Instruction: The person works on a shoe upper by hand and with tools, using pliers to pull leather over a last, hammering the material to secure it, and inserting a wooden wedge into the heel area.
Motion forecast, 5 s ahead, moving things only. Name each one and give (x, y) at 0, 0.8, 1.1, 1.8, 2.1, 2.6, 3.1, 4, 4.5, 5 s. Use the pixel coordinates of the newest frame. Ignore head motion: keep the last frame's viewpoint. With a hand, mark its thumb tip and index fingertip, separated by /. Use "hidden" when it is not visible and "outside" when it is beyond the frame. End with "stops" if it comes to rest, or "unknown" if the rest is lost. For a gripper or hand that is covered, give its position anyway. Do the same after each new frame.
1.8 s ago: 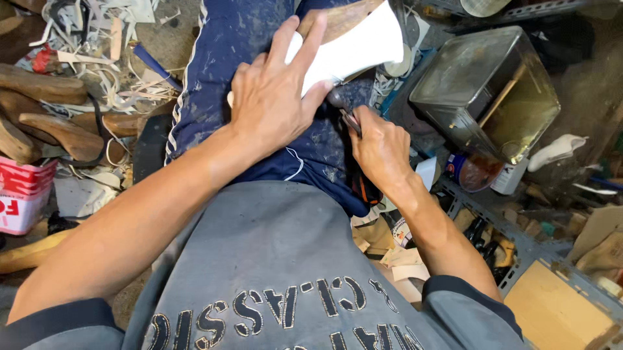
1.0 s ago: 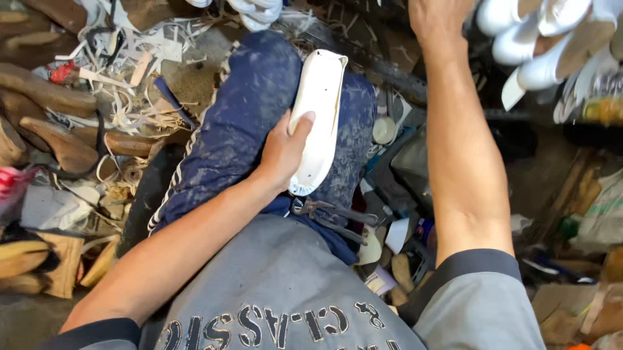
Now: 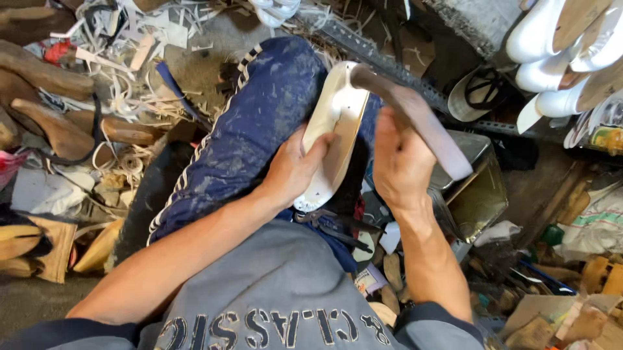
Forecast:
white shoe on wooden last: (335, 134) (343, 131) (340, 139) (337, 154) (337, 148) (337, 142) (315, 145) (323, 150) (339, 165) (330, 167)
wooden-handled cobbler's hammer: (411, 117) (386, 162) (371, 181) (396, 197) (348, 193) (324, 183) (397, 193) (406, 184) hidden hidden
left hand: (333, 135)/(326, 137) (336, 153)/(334, 122) (338, 172)/(331, 124) (304, 173)/(315, 133) (305, 158)/(313, 121) (309, 153)/(317, 122) (285, 167)/(295, 133) (287, 180)/(295, 143) (287, 192)/(295, 173) (313, 195)/(307, 128)
right hand: (379, 109)/(371, 103) (373, 160)/(371, 140) (358, 179)/(345, 155) (380, 203)/(380, 183) (343, 189)/(335, 174) (311, 180)/(303, 160) (375, 197)/(365, 189) (384, 186)/(383, 175) unknown

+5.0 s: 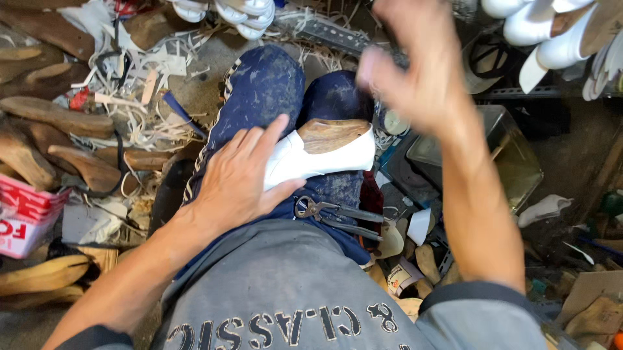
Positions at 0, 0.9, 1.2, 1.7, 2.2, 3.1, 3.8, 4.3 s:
white shoe on wooden last: (313, 153) (315, 146) (309, 140) (312, 126) (314, 131) (318, 127) stops
wooden-handled cobbler's hammer: hidden hidden hidden hidden (445, 60) (348, 157) (450, 127) (419, 142)
left hand: (302, 183)/(282, 118) (309, 162)/(302, 125) (307, 150)/(306, 120) (292, 135)/(288, 105) (300, 137)/(293, 113) (299, 133)/(295, 109) stops
right hand: (366, 61)/(374, 5) (327, 152)/(338, 114) (351, 118)/(338, 101) unknown

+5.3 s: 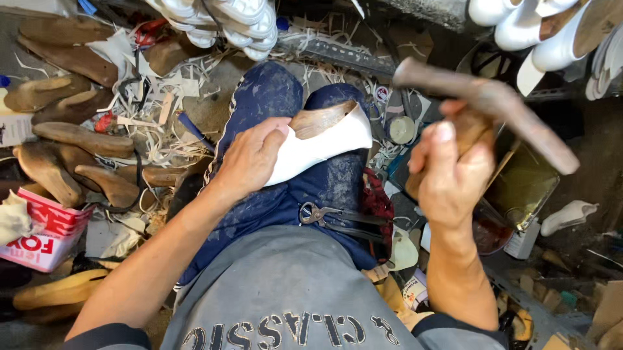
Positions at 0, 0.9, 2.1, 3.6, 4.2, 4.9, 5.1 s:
wooden-handled cobbler's hammer: (479, 109) hidden outside outside outside stops
left hand: (278, 128)/(291, 122) (302, 167)/(291, 113) (303, 153)/(291, 124) (295, 144)/(289, 127) (296, 141)/(291, 124) stops
right hand: (445, 126)/(448, 117) (382, 16)/outside (315, 145)/(324, 139) outside outside outside outside

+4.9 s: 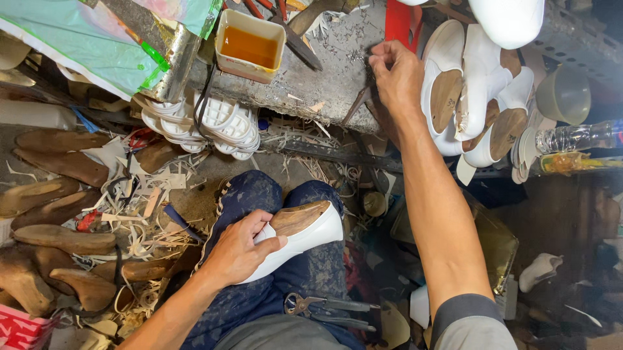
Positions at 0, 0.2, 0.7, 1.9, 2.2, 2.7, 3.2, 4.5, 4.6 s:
left hand: (283, 241)/(276, 225) (284, 241)/(276, 225) (284, 240)/(276, 223) (284, 240)/(276, 222) (285, 240)/(276, 224) (285, 240)/(277, 225) (284, 249)/(277, 227) (286, 255)/(283, 232) (287, 255)/(284, 232)
right hand: (374, 57)/(374, 52) (378, 58)/(374, 55) (376, 58)/(370, 56) (373, 59)/(365, 55) (361, 62)/(363, 69) (356, 64)/(361, 71) (322, 241)/(319, 241) (306, 253)/(303, 255) (306, 253)/(304, 255)

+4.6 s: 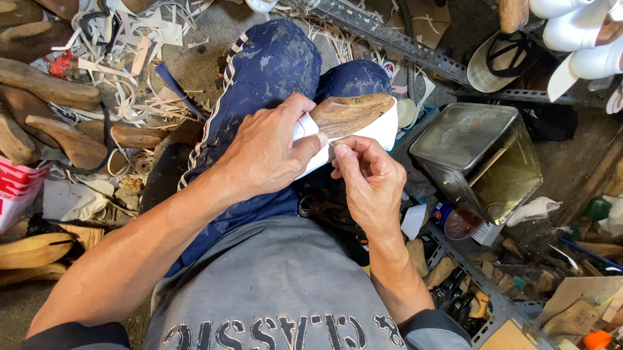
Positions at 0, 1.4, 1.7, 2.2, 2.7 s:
small metal tack: (332, 144) hidden outside hidden hidden
left hand: (316, 143)/(313, 115) (313, 131)/(309, 112) (313, 132)/(309, 112) (317, 140)/(312, 114) (315, 134)/(308, 115)
right hand: (341, 146)/(336, 147) outside outside (418, 95)/(420, 101) outside

